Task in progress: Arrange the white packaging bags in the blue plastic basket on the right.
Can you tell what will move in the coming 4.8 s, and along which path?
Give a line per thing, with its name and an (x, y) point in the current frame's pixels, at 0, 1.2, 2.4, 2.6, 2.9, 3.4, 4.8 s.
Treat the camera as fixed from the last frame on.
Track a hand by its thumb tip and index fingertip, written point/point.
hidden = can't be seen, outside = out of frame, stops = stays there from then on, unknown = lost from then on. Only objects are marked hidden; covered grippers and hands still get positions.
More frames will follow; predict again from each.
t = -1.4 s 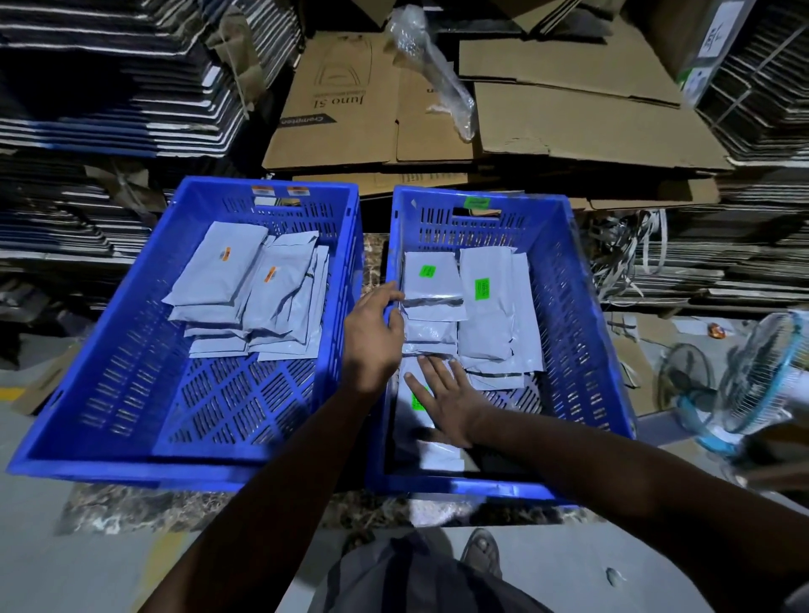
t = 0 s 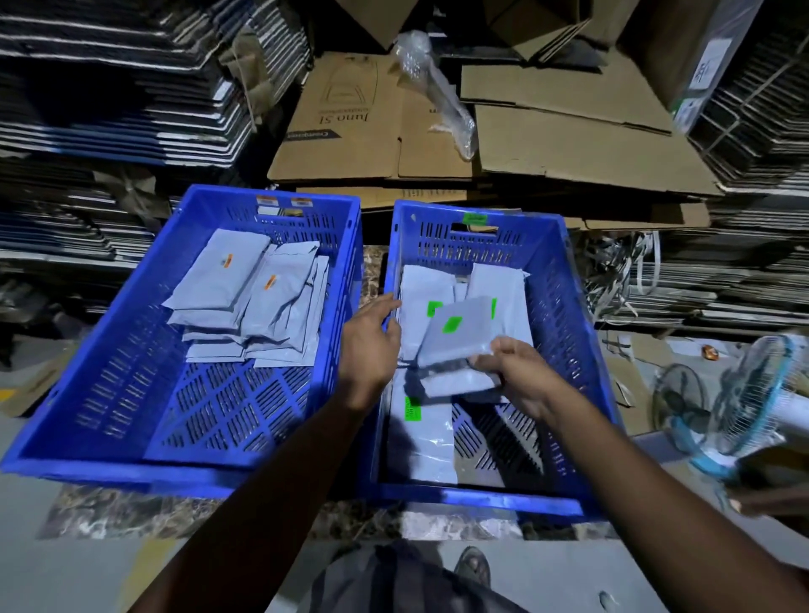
white packaging bag with green label: (455, 336) (431, 416) (416, 423) stops
long white bag with green label: (497, 301) (517, 334) (501, 405) (502, 421) (509, 436) (504, 432) (500, 418)
left hand: (389, 318)/(396, 299) (421, 396)/(426, 360) (477, 388)/(464, 371) (473, 414)/(470, 383) (438, 416)/(443, 390) (425, 415)/(426, 399) (426, 451)/(432, 386)
right hand: (467, 360)/(483, 354) (501, 374)/(501, 380) (507, 401)/(529, 388) (513, 411)/(516, 366) (520, 438)/(503, 406) (484, 478)/(490, 382) (505, 425)/(530, 395)

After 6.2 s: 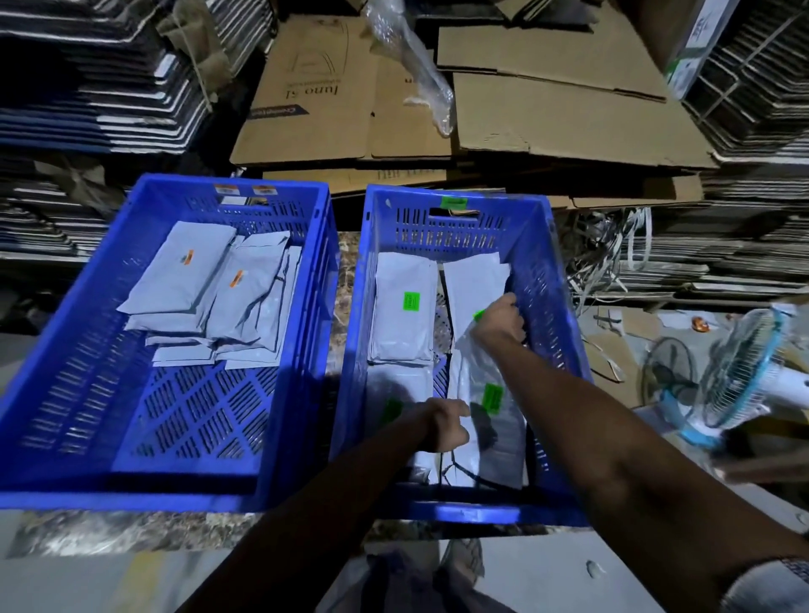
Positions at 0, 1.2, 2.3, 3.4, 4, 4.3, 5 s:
white packaging bag with green label: (398, 411) (398, 411) (415, 412) (405, 422) (398, 423) stops
flat white bag with green label: (477, 301) (493, 419) (506, 416) (484, 421) stops
bunch of white green-labelled bags: (404, 307) (404, 307) (404, 307) (404, 307) (411, 301) (408, 299) (450, 261)
left hand: (458, 429)/(459, 406) (453, 415)/(457, 398) (399, 414)/(396, 399) (430, 465)/(436, 379) (400, 363)/(406, 323) (373, 320)/(378, 280) (374, 303)/(385, 278)
right hand: (486, 319)/(508, 303) (514, 397)/(524, 398) (520, 391)/(515, 369) (485, 478)/(473, 369) (426, 308)/(443, 319) (390, 312)/(412, 317) (450, 269)/(449, 271)

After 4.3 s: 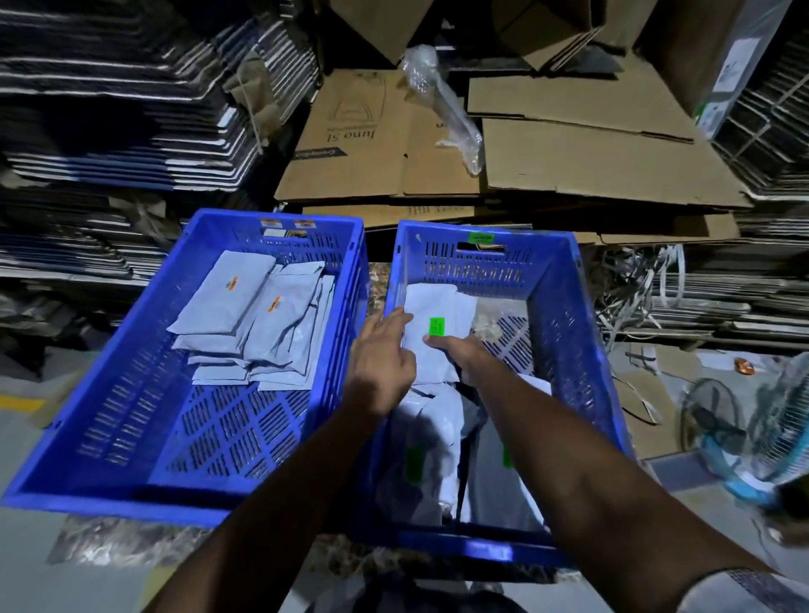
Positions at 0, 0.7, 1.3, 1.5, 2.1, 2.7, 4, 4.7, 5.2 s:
bunch of white green-labelled bags: (435, 329) (479, 294) (483, 449) (485, 444) hidden hidden hidden hidden hidden
glossy white bag with green label: hidden hidden hidden hidden (479, 333) (421, 312) (415, 320) (417, 312) (413, 311)
left hand: (402, 348)/(408, 310) (404, 332)/(415, 308) (431, 442)/(419, 417) (427, 425)/(415, 393) (422, 352)/(416, 317) (389, 324)/(397, 290) (385, 319)/(383, 295) stops
right hand: (417, 341)/(438, 347) (478, 302)/(476, 303) (503, 448)/(551, 410) (507, 445)/(540, 436) (476, 343)/(482, 315) (427, 333)/(438, 319) (430, 377)/(452, 345) (401, 340)/(411, 311) (516, 374)/(534, 364)

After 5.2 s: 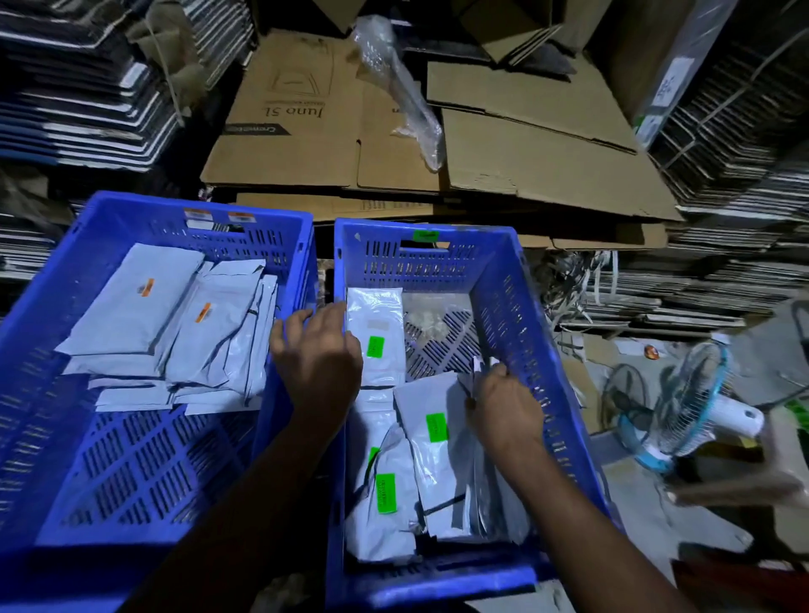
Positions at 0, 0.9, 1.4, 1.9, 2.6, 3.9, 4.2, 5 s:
white packaging bag with green label: (487, 442) (440, 388) (460, 366) (428, 344) (380, 327) (377, 334) (391, 336) (385, 346)
left hand: (341, 338)/(338, 306) (425, 370)/(439, 361) (423, 355)/(415, 366) (446, 342)/(416, 337) (344, 325)/(342, 293) stops
right hand: (481, 391)/(498, 379) (458, 359)/(465, 342) (462, 361)/(476, 336) (440, 371)/(438, 364) (375, 360)/(403, 359) (386, 331)/(413, 320) (381, 340)/(397, 333) (390, 358)/(406, 335)

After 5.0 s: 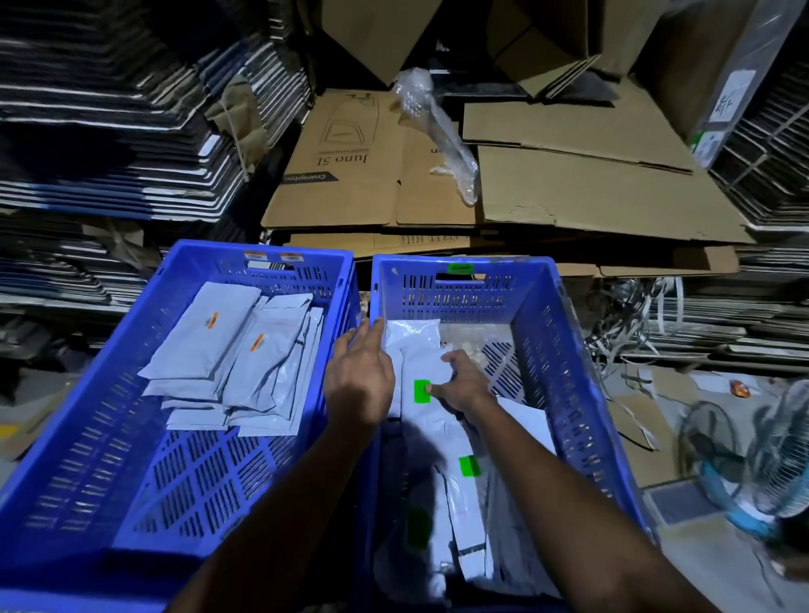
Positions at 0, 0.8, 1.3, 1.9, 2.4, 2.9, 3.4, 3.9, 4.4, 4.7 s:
white packaging bag with green label: (421, 377) (409, 353) (416, 348) (418, 360) (418, 360) (418, 360) hidden hidden hidden hidden
long white bag with green label: (465, 484) (465, 484) (465, 484) (465, 484) (470, 468) (496, 403) (428, 369) (410, 363) stops
left hand: (377, 351)/(377, 320) (376, 360)/(379, 319) (396, 358)/(390, 325) (421, 394)/(417, 392) (468, 445)/(454, 412) (435, 385)/(444, 372) (379, 329)/(367, 303) (375, 330)/(371, 306) (376, 337)/(375, 305) (390, 342)/(393, 324)
right hand: (425, 388)/(442, 366) (415, 348)/(420, 330) (398, 365)/(404, 335) (483, 376)/(477, 366) (527, 420)/(531, 405) (523, 398)/(523, 376) (436, 373)/(459, 362) (414, 352)/(437, 319) (398, 373)/(406, 338) (422, 361)/(427, 324)

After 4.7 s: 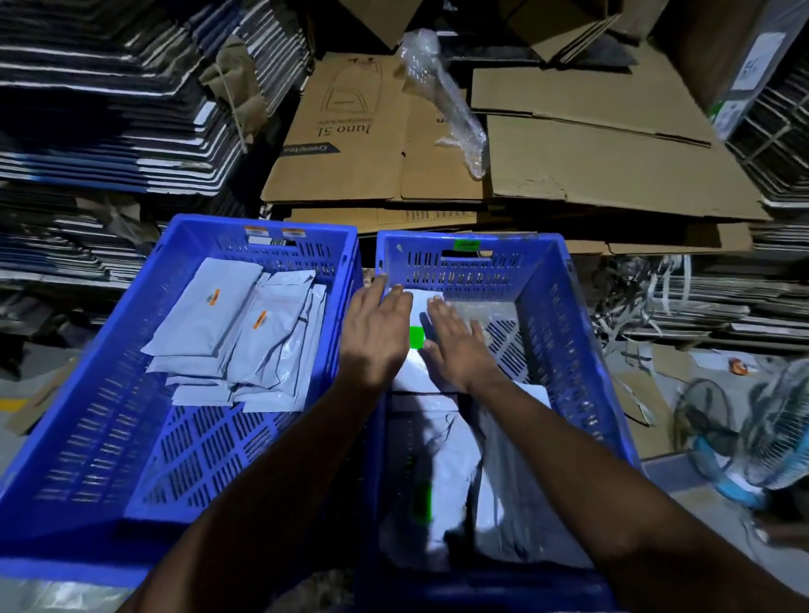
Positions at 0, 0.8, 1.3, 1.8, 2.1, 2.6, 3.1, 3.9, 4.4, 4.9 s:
white packaging bag with green label: (427, 490) (446, 475) (523, 400) (494, 327) (489, 333) (484, 325) (502, 343) stops
white packaging bag with green label: (525, 468) (525, 468) (525, 468) (525, 468) (525, 468) (525, 468) (525, 468) (523, 474) (502, 475) (513, 448)
left hand: (396, 321)/(400, 303) (455, 438)/(432, 427) (484, 372)/(487, 357) (441, 358)/(423, 346) (435, 365)/(423, 334) (440, 357)/(424, 326) (469, 404)/(484, 350) (461, 378)/(472, 347) (454, 388)/(453, 394) (515, 437)/(513, 446)
right hand: (428, 340)/(433, 303) (521, 408)/(516, 412) (492, 378)/(489, 353) (490, 342)/(487, 310) (489, 349)/(494, 324) (454, 345)/(470, 303) (507, 398)/(506, 386) (494, 500)/(521, 427) (497, 476)/(536, 448) (542, 425)/(552, 400)

